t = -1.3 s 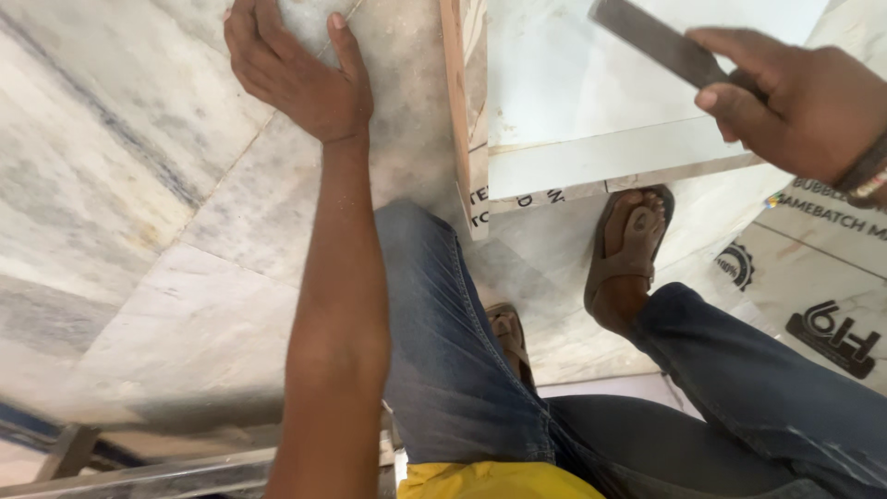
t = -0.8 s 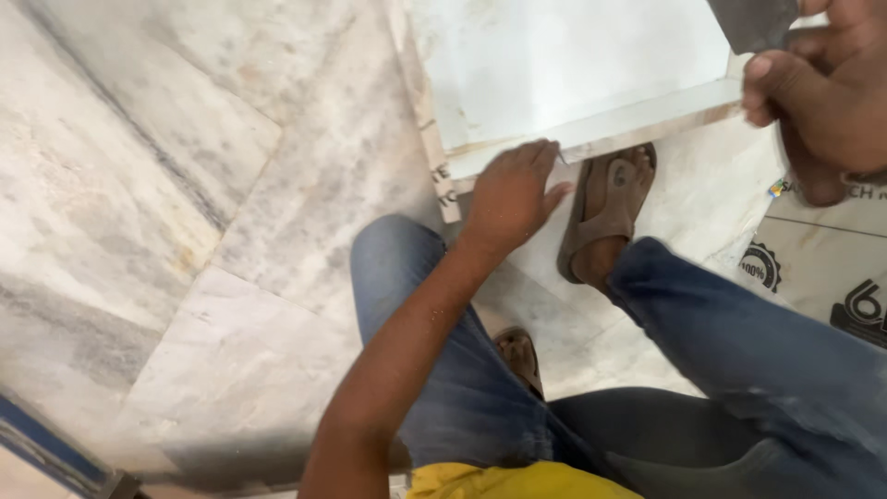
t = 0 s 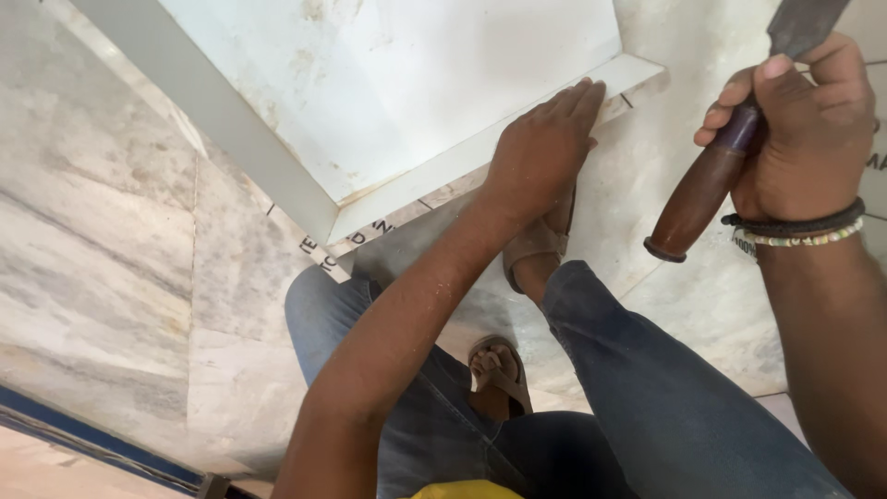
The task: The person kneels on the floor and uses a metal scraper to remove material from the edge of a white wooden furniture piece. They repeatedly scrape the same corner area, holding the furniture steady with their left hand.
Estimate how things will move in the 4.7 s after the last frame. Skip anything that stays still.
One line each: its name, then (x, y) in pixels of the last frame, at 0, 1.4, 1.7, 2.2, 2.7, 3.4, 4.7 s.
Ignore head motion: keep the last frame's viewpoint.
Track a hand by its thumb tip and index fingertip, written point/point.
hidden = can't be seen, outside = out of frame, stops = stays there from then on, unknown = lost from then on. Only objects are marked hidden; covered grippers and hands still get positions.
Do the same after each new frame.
metal chisel with wooden handle: (755, 111) (686, 144) (695, 127) (660, 122) (603, 150) (561, 135) (617, 111)
left hand: (591, 145)/(594, 82) (515, 204)/(485, 147) (471, 200)/(437, 148) (459, 241)/(422, 180) (519, 284)/(491, 215) (520, 108)/(543, 109) (617, 87)/(596, 108)
right hand: (772, 64)/(778, 78) (659, 131)/(667, 106) (669, 110)/(674, 82) (629, 123)/(633, 93) (593, 185)/(578, 118) (600, 169)/(574, 124) (656, 168)/(619, 140)

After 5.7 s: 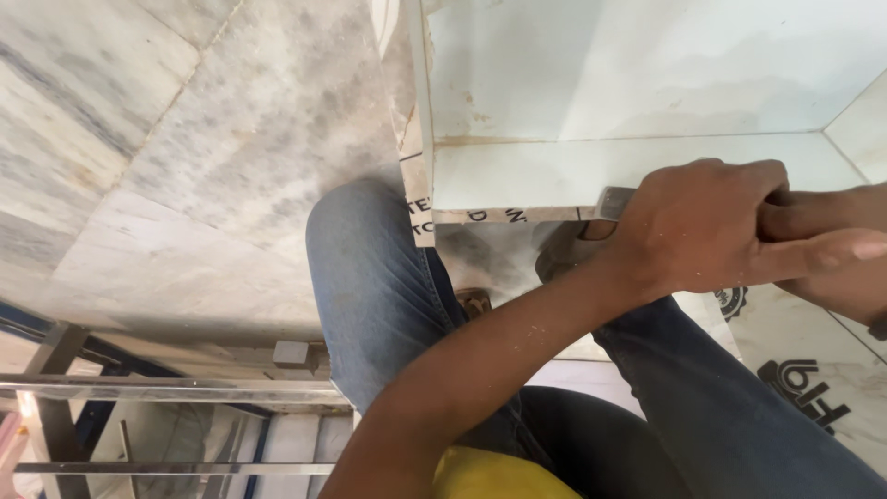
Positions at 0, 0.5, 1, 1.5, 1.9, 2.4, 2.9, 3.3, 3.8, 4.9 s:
metal chisel with wooden handle: (741, 218) (713, 214) (686, 210) (657, 206) (640, 204) (664, 197) (663, 204) (647, 211) (648, 213) (660, 212)
left hand: (864, 263)/(750, 228) (823, 268)/(713, 242) (783, 256)/(673, 240) (740, 250)/(656, 223) (717, 254)/(645, 219) (722, 248)/(659, 222) (729, 251)/(643, 235) (719, 258)/(632, 233) (723, 261)/(637, 232) (728, 243)/(638, 232)
right hand: (768, 259)/(747, 225) (754, 267)/(738, 236) (728, 257)/(719, 230) (703, 244)/(697, 227) (683, 242)/(680, 227) (711, 242)/(697, 209) (704, 245)/(696, 225) (689, 256)/(676, 231) (685, 256)/(672, 231) (686, 249)/(671, 219)

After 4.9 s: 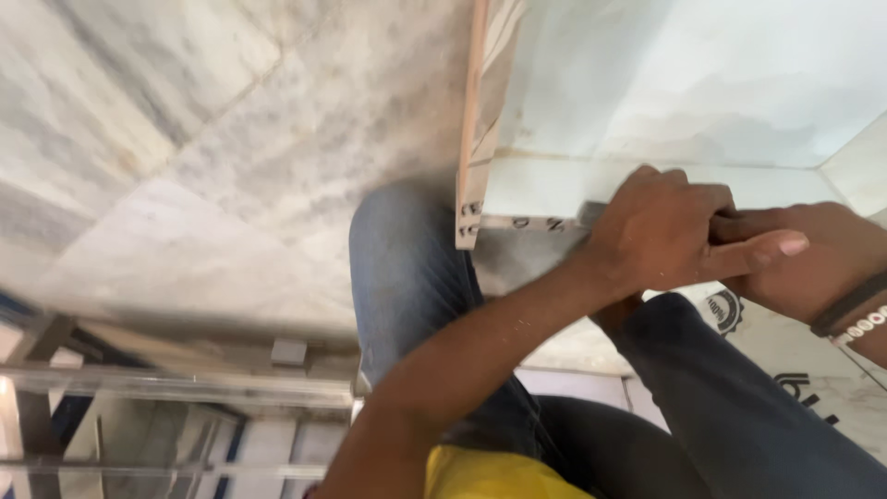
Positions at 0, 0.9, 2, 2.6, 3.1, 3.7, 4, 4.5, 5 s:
metal chisel with wooden handle: (707, 226) (694, 229) (693, 223) (791, 245) (779, 306) (775, 315) (754, 314) (780, 345) (759, 285)
left hand: (791, 253)/(687, 242) (768, 242)/(690, 227) (770, 253)/(685, 221) (574, 229)/(599, 201) (633, 246)/(653, 224) (642, 269)/(660, 245) (505, 172)/(431, 140) (488, 152)/(447, 134) (499, 192)/(462, 164)
right hand: (723, 261)/(707, 233) (699, 267)/(685, 242) (709, 264)/(704, 242) (779, 257)/(774, 191) (760, 310)/(791, 262) (749, 329)/(789, 279) (749, 321)/(744, 281) (764, 351)/(763, 298) (745, 287)/(748, 270)

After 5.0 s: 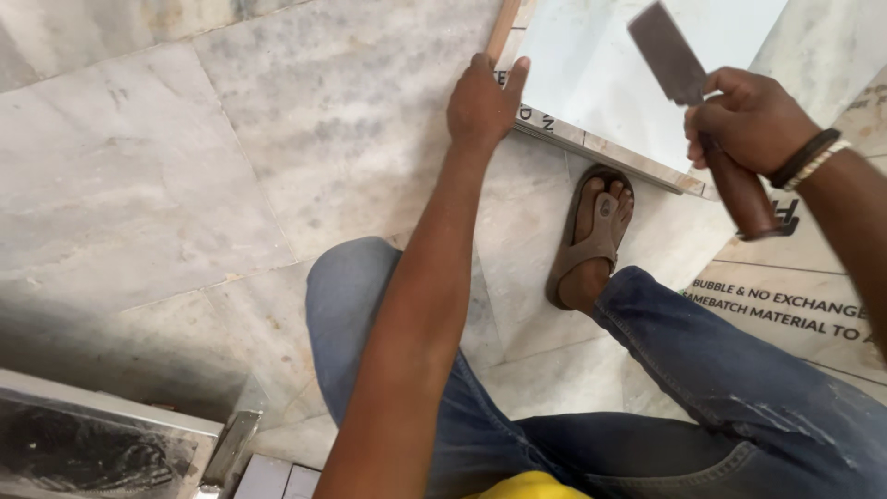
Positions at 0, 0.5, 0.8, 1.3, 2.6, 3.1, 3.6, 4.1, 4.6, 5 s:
metal chisel with wooden handle: (701, 118) (664, 140) (666, 142) (615, 180) (648, 169) (658, 145) (668, 150) (670, 157) (674, 165) (716, 169)
left hand: (531, 55)/(499, 50) (566, 116)/(557, 139) (570, 109)/(579, 139) (595, 139)/(593, 152) (640, 146)/(616, 158) (526, 96)/(486, 54) (498, 107)/(488, 77) (473, 94)/(468, 94) (493, 92)/(484, 82) (510, 79)/(489, 54)
right hand: (694, 118)/(691, 115) (657, 143)/(654, 130) (658, 156)/(648, 119) (619, 204)/(604, 157) (646, 196)/(641, 185) (651, 162)/(650, 158) (659, 164)/(663, 164) (660, 175)/(666, 174) (663, 178)/(671, 180) (705, 172)/(698, 176)

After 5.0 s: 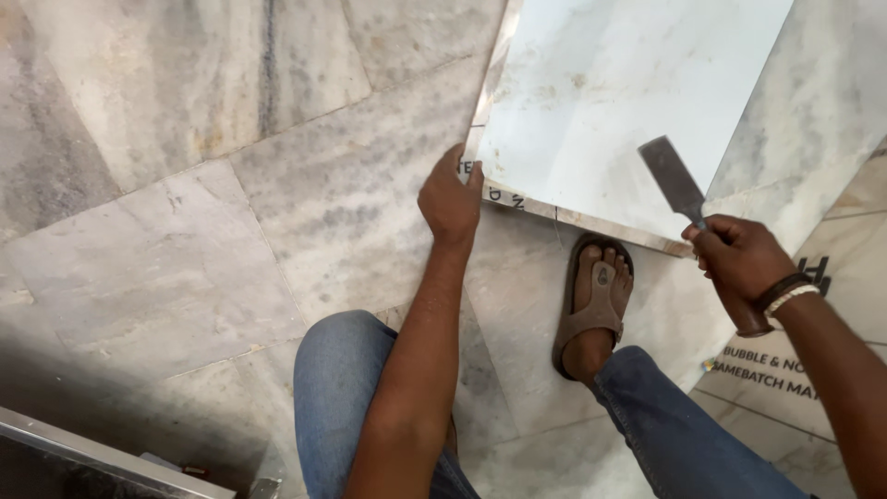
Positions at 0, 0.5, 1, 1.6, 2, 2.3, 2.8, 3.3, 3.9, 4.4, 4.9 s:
metal chisel with wooden handle: (703, 230) (737, 228) (789, 281) (789, 304) (782, 297) (748, 320) (765, 315) (721, 268) (733, 277) (717, 266) (751, 277)
left hand: (479, 164)/(458, 145) (604, 241)/(596, 207) (586, 238)/(565, 216) (599, 242)/(598, 217) (688, 254)/(711, 241) (701, 257)/(715, 244) (649, 244)/(650, 218) (684, 233)/(708, 276) (684, 241)/(712, 268) (668, 242)/(693, 269) (702, 249)/(732, 277)
right hand: (689, 234)/(687, 237) (733, 222)/(728, 201) (795, 263)/(784, 247) (788, 294)/(782, 276) (783, 283)/(759, 280) (749, 308)/(730, 293) (759, 320)/(752, 284) (736, 293)/(710, 277) (755, 309)/(723, 298) (741, 291)/(706, 281) (750, 296)/(716, 284)

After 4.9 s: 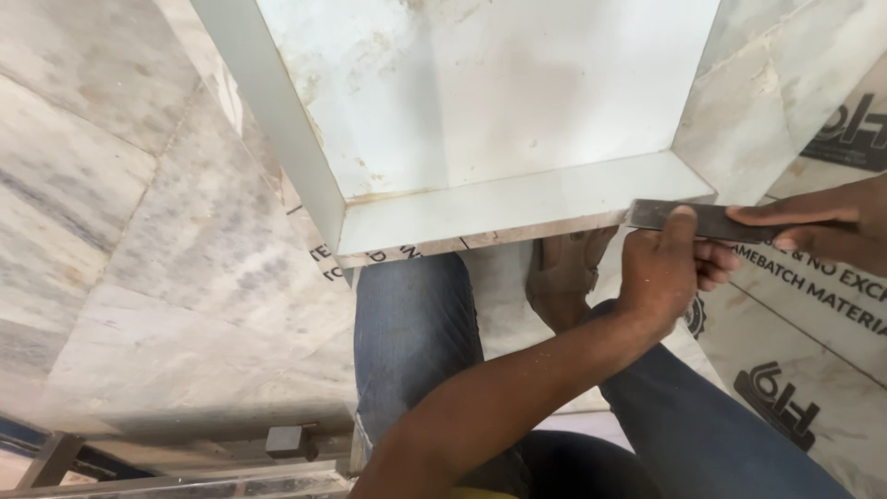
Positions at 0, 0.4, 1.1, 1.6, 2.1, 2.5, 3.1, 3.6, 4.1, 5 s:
metal chisel with wooden handle: (748, 226) (750, 223) (705, 221) (681, 207) (770, 215) (753, 234) (733, 242) (746, 294) (628, 249) (569, 234)
left hand: (675, 207)/(717, 244) (676, 205)/(715, 236) (631, 210)/(665, 234) (597, 234)/(605, 242) (583, 234)/(581, 197) (581, 235)/(585, 204) (551, 224)/(542, 189) (513, 210)/(494, 190) (412, 243)/(414, 238) (348, 199)/(284, 177)
right hand: (747, 245)/(706, 217) (733, 230)/(692, 202) (713, 244)/(668, 212) (682, 229)/(658, 181) (769, 216)/(753, 178) (748, 233)/(759, 207) (725, 227)/(722, 234) (697, 293)/(703, 291) (597, 261)/(626, 247) (569, 250)/(588, 237)

